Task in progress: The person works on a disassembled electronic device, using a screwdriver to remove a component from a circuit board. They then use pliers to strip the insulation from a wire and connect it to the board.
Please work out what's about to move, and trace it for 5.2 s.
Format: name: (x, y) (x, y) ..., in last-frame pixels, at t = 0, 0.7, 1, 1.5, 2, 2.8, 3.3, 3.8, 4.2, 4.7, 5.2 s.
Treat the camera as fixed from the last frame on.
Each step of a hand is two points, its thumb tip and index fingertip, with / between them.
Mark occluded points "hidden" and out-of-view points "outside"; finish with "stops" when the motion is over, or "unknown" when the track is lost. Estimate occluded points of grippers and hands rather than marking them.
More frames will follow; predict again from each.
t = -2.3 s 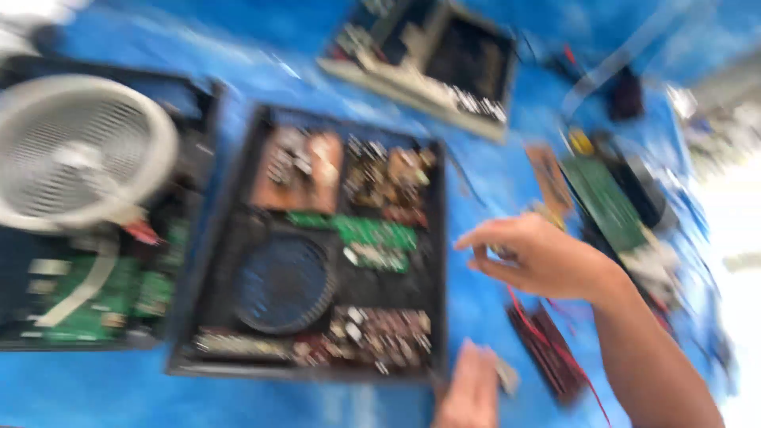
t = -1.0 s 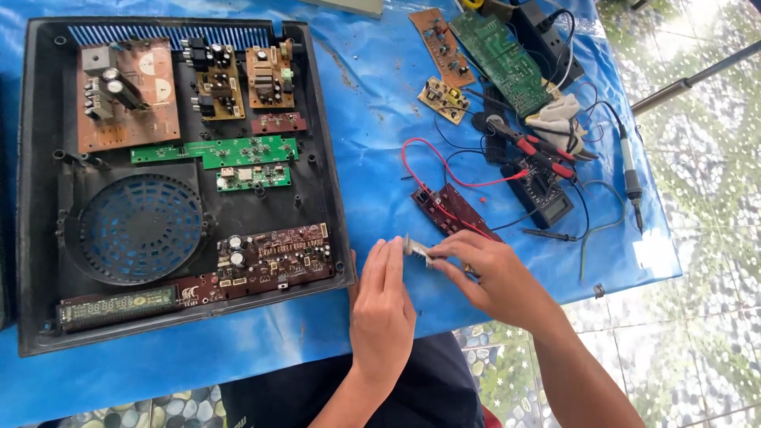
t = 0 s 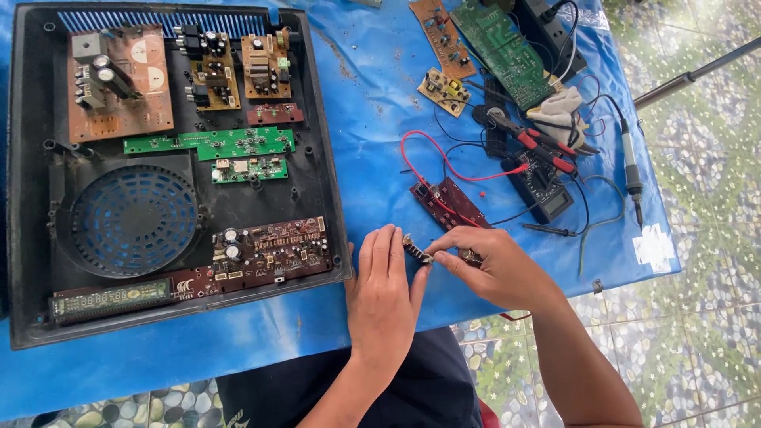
small finned aluminium heatsink: (417, 251) (416, 247) (416, 249) (416, 250) (418, 250) (419, 251) (417, 237) (411, 258) (295, 218) (218, 208) (223, 215)
clear-handled tester screwdriver: (465, 254) (462, 260) (465, 257) (466, 255) (468, 251) (450, 240) (468, 257) (455, 259) (359, 221) (333, 182) (330, 175)
left hand: (426, 264)/(398, 229) (424, 264)/(397, 228) (426, 262)/(399, 231) (427, 266)/(399, 231) (426, 265)/(399, 235) (425, 267)/(402, 238) (427, 271)/(400, 237) (439, 342)/(415, 318) (445, 378)/(417, 399) (375, 323)/(373, 315) (377, 322)/(373, 317)
right hand: (438, 256)/(423, 253) (439, 264)/(430, 255) (439, 261)/(431, 252) (438, 263)/(432, 256) (438, 258)/(431, 248) (419, 243)/(411, 233) (432, 261)/(428, 247) (421, 269)/(422, 255) (319, 237)/(311, 214) (240, 217)/(237, 205) (242, 214)/(243, 209)

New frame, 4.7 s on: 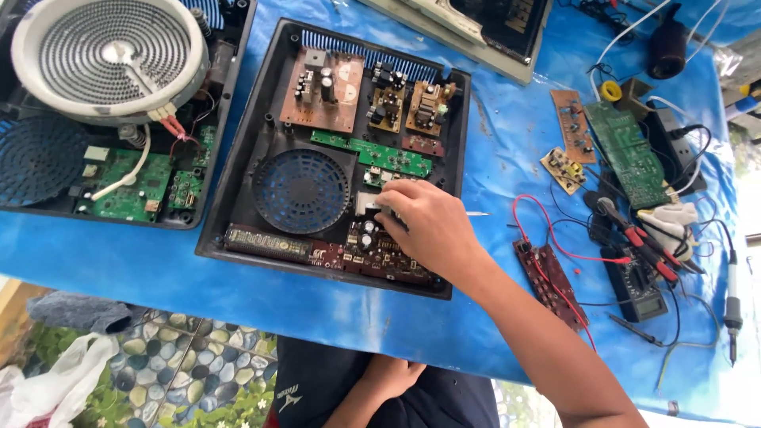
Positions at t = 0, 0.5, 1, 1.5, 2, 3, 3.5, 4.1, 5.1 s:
small finned aluminium heatsink: (369, 204) (372, 211) (376, 211) (384, 212) (388, 209) (391, 207) (388, 208) (395, 201) (465, 375)
clear-handled tester screwdriver: (467, 214) (468, 208) (471, 206) (432, 211) (423, 214) (446, 212) (429, 215) (439, 213) (538, 407)
left hand: (428, 358)/(426, 350) (428, 358)/(425, 352) (428, 358)/(424, 353) (428, 356)/(423, 352) (427, 356)/(422, 352) (428, 358)/(422, 356) (428, 359)/(422, 357) (432, 366)/(407, 378) (448, 378)/(468, 358)
right hand: (381, 217)/(383, 207) (385, 215)/(388, 211) (387, 215)/(387, 212) (411, 216)/(404, 207) (403, 220)/(400, 205) (418, 217)/(414, 197) (405, 222)/(400, 202) (416, 208)/(411, 202) (492, 389)/(470, 390)

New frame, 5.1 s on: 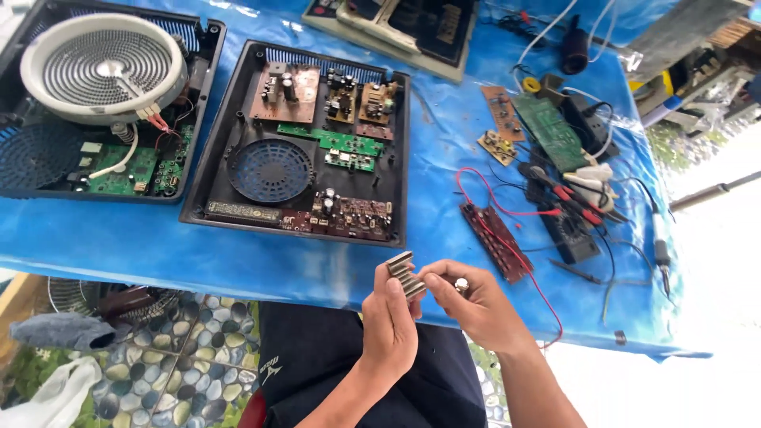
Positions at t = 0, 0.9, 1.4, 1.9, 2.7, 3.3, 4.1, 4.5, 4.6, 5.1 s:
small finned aluminium heatsink: (405, 276) (461, 341) (433, 331) (384, 313) (417, 295) (441, 300) (441, 308) (440, 308) (441, 309) (445, 312)
clear-handled tester screwdriver: (461, 285) (519, 361) (488, 346) (477, 216) (459, 245) stops
red and black handled pliers: (562, 193) (562, 193) (562, 193) (562, 193) (585, 179) (554, 296) (477, 329) (479, 335) stops
left hand: (392, 280)/(413, 273) (462, 349)/(444, 346) (424, 342)/(424, 339) (379, 316)/(389, 327) (416, 311)/(415, 303) (441, 313)/(434, 310) (442, 324)/(438, 302) (442, 325)/(438, 302) stops
right hand: (426, 279)/(412, 290) (480, 350)/(474, 342) (454, 339)/(445, 334) (456, 236)/(473, 201) (590, 185)/(597, 199) (555, 338)/(547, 314) (494, 357)/(489, 363) (500, 366)/(487, 366) (500, 368)/(487, 356) (500, 370)/(485, 357)

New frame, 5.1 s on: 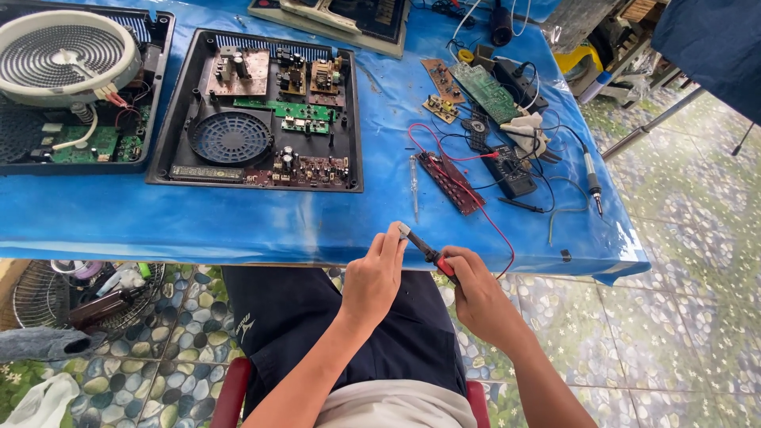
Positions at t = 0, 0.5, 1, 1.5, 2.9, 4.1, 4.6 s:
small finned aluminium heatsink: (403, 231) (404, 235) (404, 242) (406, 243) (401, 247) stops
red and black handled pliers: (438, 259) (440, 265) (440, 273) (436, 277) (434, 277) (437, 280) (430, 282)
left hand: (406, 247)/(401, 227) (404, 250)/(403, 234) (400, 254)/(403, 248) (403, 257)/(401, 245) (400, 260)/(395, 245) (404, 265)/(400, 247) (392, 262)/(401, 245)
right hand: (460, 283)/(444, 270) (460, 282)/(452, 287) (455, 292)/(460, 297) (459, 308)/(440, 299) (455, 308)/(438, 302) (463, 309)/(450, 308) (442, 319)/(431, 317)

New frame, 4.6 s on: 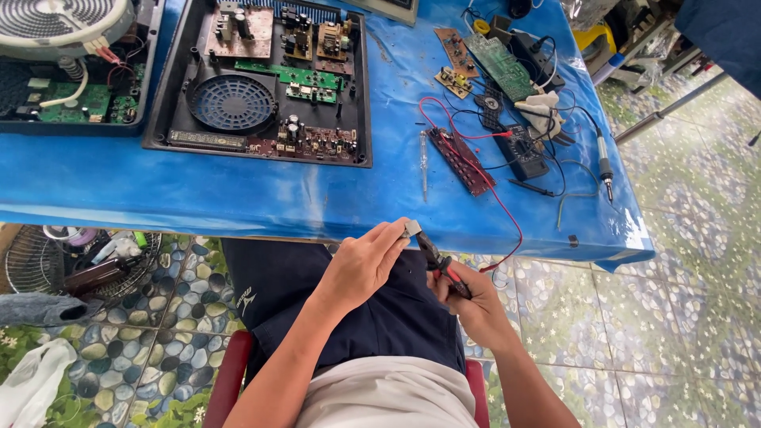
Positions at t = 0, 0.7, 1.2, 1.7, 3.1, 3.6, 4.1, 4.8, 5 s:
small finned aluminium heatsink: (410, 228) (410, 230) (373, 209) (353, 217) (352, 218) (353, 219) (347, 215) (359, 226) (363, 231)
red and black handled pliers: (442, 264) (441, 264) (421, 277) (406, 266) (392, 256) (390, 258) (391, 260) (509, 156) (497, 154)
left hand: (403, 242)/(413, 225) (406, 246)/(406, 227) (370, 221)/(385, 208) (342, 212)/(359, 224) (340, 215)/(360, 208) (340, 215)/(364, 214) (336, 215)/(353, 204) (344, 216)/(372, 221) (352, 218)/(375, 228)
right hand: (451, 302)/(440, 300) (463, 292)/(447, 286) (441, 310)/(414, 298) (427, 289)/(413, 277) (412, 288)/(402, 274) (409, 289)/(400, 274) (408, 281)/(402, 273) (503, 177)/(511, 166) (470, 181)/(486, 156)

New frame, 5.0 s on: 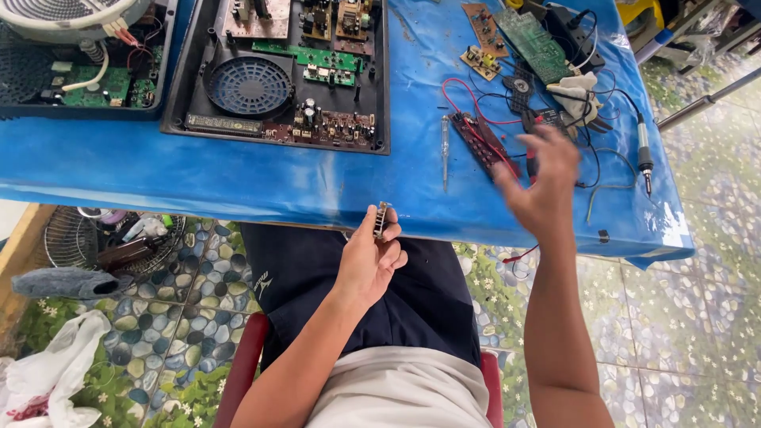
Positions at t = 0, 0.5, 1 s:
small finned aluminium heatsink: (380, 220) (377, 224) (387, 161)
left hand: (370, 206)/(392, 217) (372, 204)/(394, 227) (375, 204)/(408, 215)
right hand: (495, 169)/(513, 142) (387, 263)/(381, 205) (373, 190)/(365, 144)

